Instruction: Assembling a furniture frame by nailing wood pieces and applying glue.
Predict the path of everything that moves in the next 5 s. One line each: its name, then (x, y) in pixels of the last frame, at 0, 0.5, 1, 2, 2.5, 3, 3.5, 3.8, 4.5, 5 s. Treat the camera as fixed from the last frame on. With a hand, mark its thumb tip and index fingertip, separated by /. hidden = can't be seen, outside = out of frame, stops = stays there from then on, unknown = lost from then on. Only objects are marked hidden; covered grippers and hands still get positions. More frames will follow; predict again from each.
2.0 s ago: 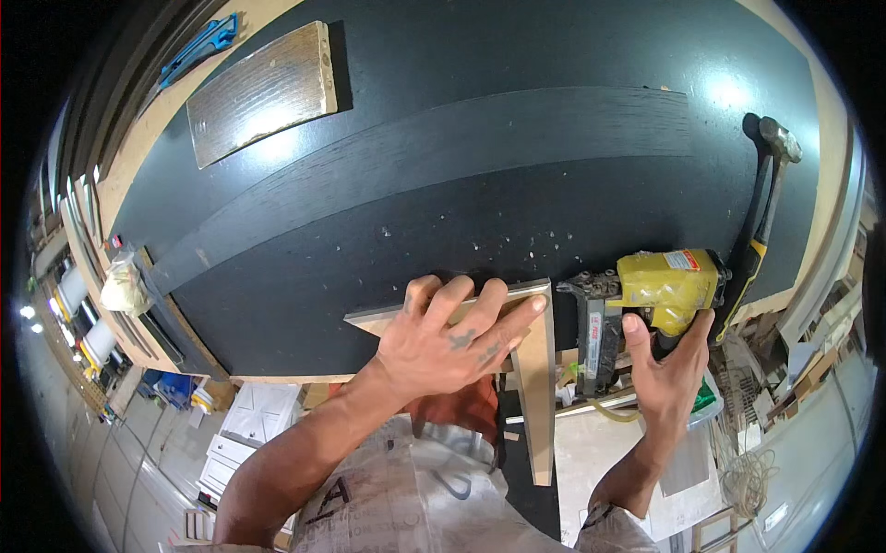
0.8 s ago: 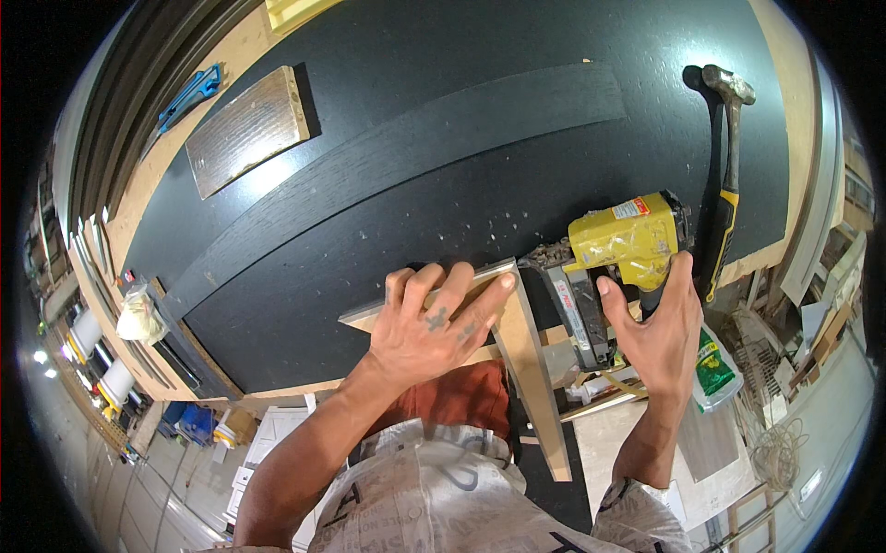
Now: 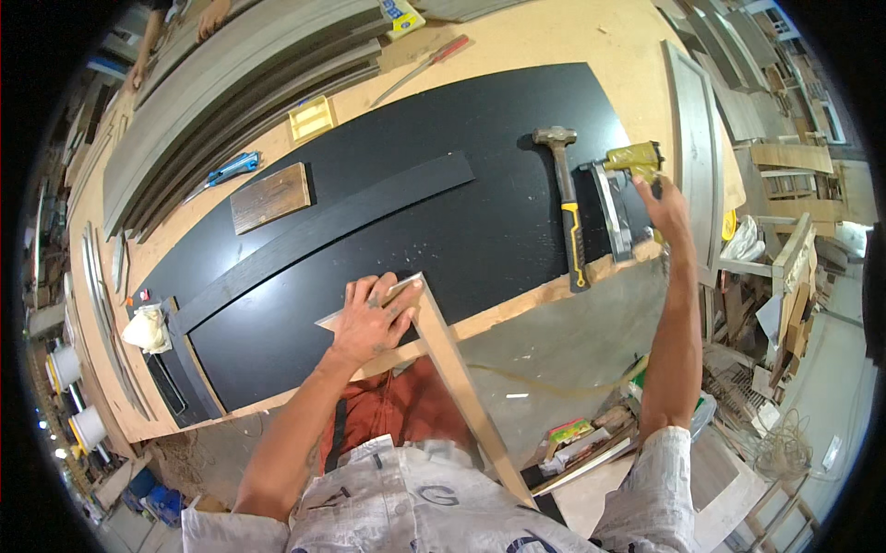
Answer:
L-shaped wooden frame half: (454, 371) (443, 339) (294, 295) (285, 302) (293, 297) stops
long mitered wood strip: hidden hidden hidden hidden hidden hidden (571, 6) (647, 38) (781, 303) (750, 285)
short mitered wood piece: hidden hidden (118, 285) (118, 285) (118, 285) (118, 285) (127, 275) (126, 286) (96, 269) (356, 306)
left hand: (410, 313)/(419, 287) (358, 318)/(347, 292) (234, 354)/(215, 345) (211, 360)/(191, 362) (200, 372)/(193, 367) (128, 333)/(130, 333) (145, 278)/(131, 275) (148, 277)/(135, 277) (108, 271)/(104, 271) (370, 321)/(358, 279)
right hand: (635, 183)/(660, 180) (499, 410)/(517, 366) (368, 298)/(342, 262) (333, 281)/(322, 239) (465, 70)/(469, 71) (509, 42)/(530, 36) (592, 16)/(599, 17) (685, 147)/(695, 133) (745, 327)/(734, 299) (728, 277)/(743, 246)

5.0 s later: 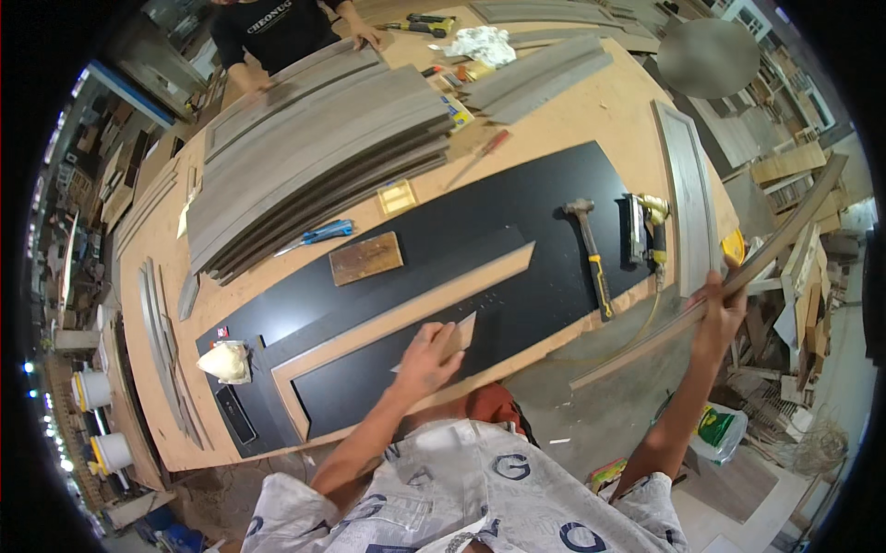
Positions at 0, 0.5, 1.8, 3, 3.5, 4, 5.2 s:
yellow pneumatic nail gun: (648, 224) (648, 224) (648, 224) (648, 224) (648, 224) (648, 224) (622, 294)
long mitered wood strip: (727, 288) (558, 383) (533, 396) (536, 395) (538, 400) (539, 396) (541, 380)
short mitered wood piece: (446, 341) (460, 339) (470, 333) (463, 337) (464, 337) (466, 335) (463, 341)
left hand: (454, 355)/(444, 323) (477, 348)/(468, 317) (485, 332)/(473, 319) stops
right hand: (706, 285)/(719, 263) (561, 421)/(577, 375) (544, 428)/(551, 389) (547, 428)/(552, 388) (551, 435)/(555, 394) (554, 431)/(558, 391) (642, 321)/(654, 310)

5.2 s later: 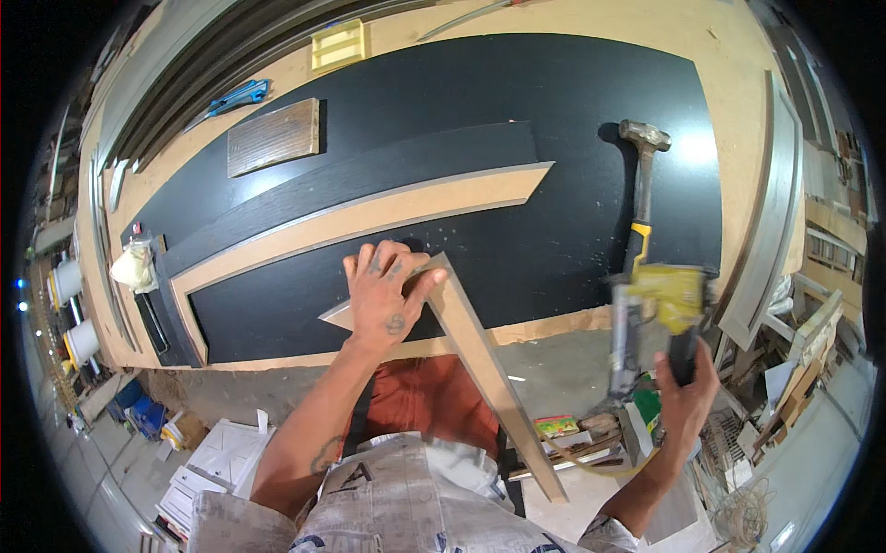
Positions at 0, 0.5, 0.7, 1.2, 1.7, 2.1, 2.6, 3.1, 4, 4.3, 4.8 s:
yellow pneumatic nail gun: (662, 310) (562, 268) (548, 259) (528, 251) (531, 253) (531, 250) (535, 246) (656, 196) stops
long mitered wood strip: (491, 380) (491, 371) (487, 369) (485, 364) (485, 364) (483, 363) (486, 372) (493, 370) (356, 339) (357, 326) (377, 342)
short mitered wood piece: (385, 294) (385, 294) (381, 294) (381, 294) (382, 295) (382, 296) (380, 298) (382, 292) (593, 276) (558, 240) (542, 234)
left hand: (442, 278)/(422, 261) (445, 281)/(424, 261) (442, 283)/(421, 262) (444, 285)/(424, 266) (446, 286)/(427, 264) (445, 286)/(427, 264) (444, 283)/(425, 264) (451, 268)/(444, 242) (301, 365)/(294, 329) (287, 356)/(275, 322) (270, 370)/(259, 339)
right hand: (666, 355)/(687, 345) (567, 298)/(606, 263) (542, 280)/(593, 264) (521, 278)/(579, 260) (525, 281)/(575, 263) (526, 279)/(573, 265) (532, 272)/(579, 253) (489, 412)/(522, 373) (445, 329)/(463, 310) (410, 323)/(409, 325) (520, 260)/(548, 234)

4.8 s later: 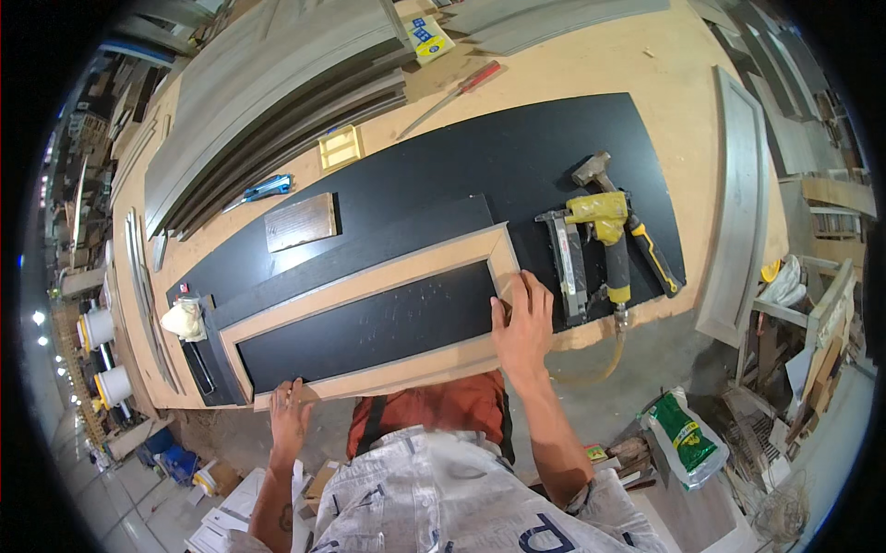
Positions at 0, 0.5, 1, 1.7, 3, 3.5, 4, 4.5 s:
L-shaped wooden frame half: (339, 292) (339, 292) (441, 262) (422, 245) (408, 257) (402, 261) (387, 270) (368, 282)
long mitered wood strip: (395, 376) (401, 390) (397, 393) (404, 396) (402, 402) (419, 400) (410, 395) (409, 375)
short mitered wood piece: (511, 276) (504, 276) (496, 275) (494, 280) (493, 288) (500, 283) (505, 279) (512, 275)
left hand: (309, 408)/(299, 381) (395, 326)/(390, 295) (501, 225)/(484, 220) (485, 226)/(470, 208) (491, 254)/(486, 230) (490, 245)/(487, 227) (499, 254)/(492, 228) (496, 255)/(490, 230)
right hand: (498, 300)/(514, 276) (496, 305)/(514, 277) (495, 308)/(513, 278) (495, 309)/(512, 279) (497, 311)/(513, 283) (497, 309)/(517, 281) (498, 304)/(518, 279) (600, 270)/(630, 245)

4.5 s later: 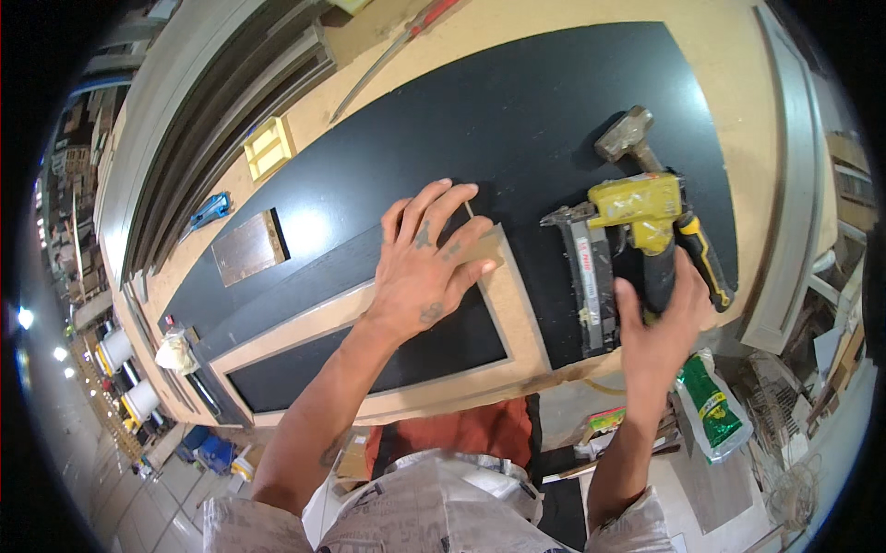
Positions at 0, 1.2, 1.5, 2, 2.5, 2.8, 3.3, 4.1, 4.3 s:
yellow pneumatic nail gun: (629, 224) (603, 221) (603, 213) (607, 209) (598, 474) (444, 490) (328, 440) (312, 429) (315, 426)
L-shaped wooden frame half: (332, 315) (337, 318) (337, 314) (333, 311) (324, 288) (324, 288) (305, 288) (251, 284) (246, 287)
short mitered wood piece: (515, 301) (518, 309) (517, 302) (519, 307) (504, 345) stops
left hand: (493, 268)/(482, 231) (497, 272)/(490, 233) (502, 267)/(490, 228) (501, 261)/(489, 222) (324, 343)/(309, 304) (254, 404)/(239, 371) (269, 412)/(254, 383) stops
right hand: (638, 283)/(683, 254) (596, 247)/(652, 222) (598, 243)/(651, 222) (611, 240)/(654, 218) (612, 491)/(601, 481) (458, 493)/(460, 483) (304, 429)/(320, 428) (283, 419)/(297, 413) (282, 418)/(298, 410)

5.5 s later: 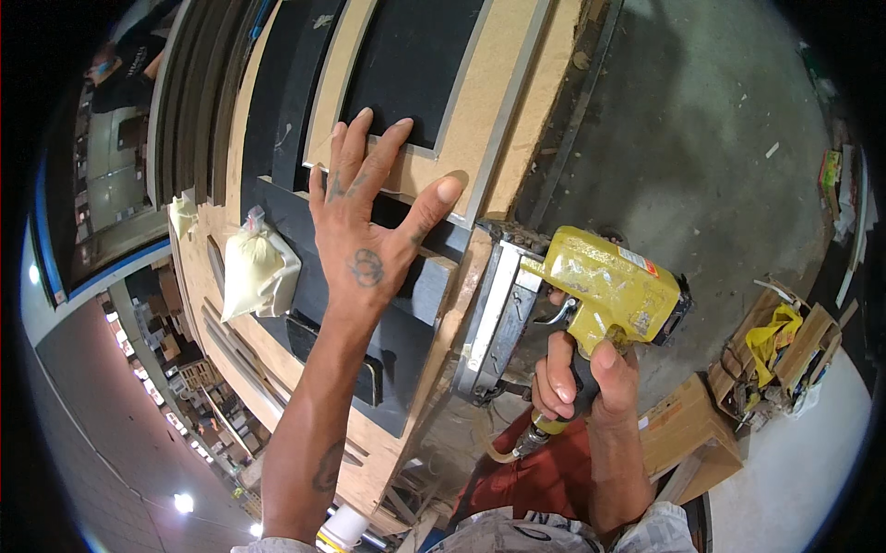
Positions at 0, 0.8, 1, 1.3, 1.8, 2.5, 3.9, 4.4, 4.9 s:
L-shaped wooden frame half: (336, 69) (336, 82) (335, 84) (335, 88) (334, 93) (339, 40) stops
plastic bag of pale yellow glue: (257, 270) (257, 270) (257, 270) (257, 270) (257, 270) (257, 270) (272, 271) (100, 275) hidden

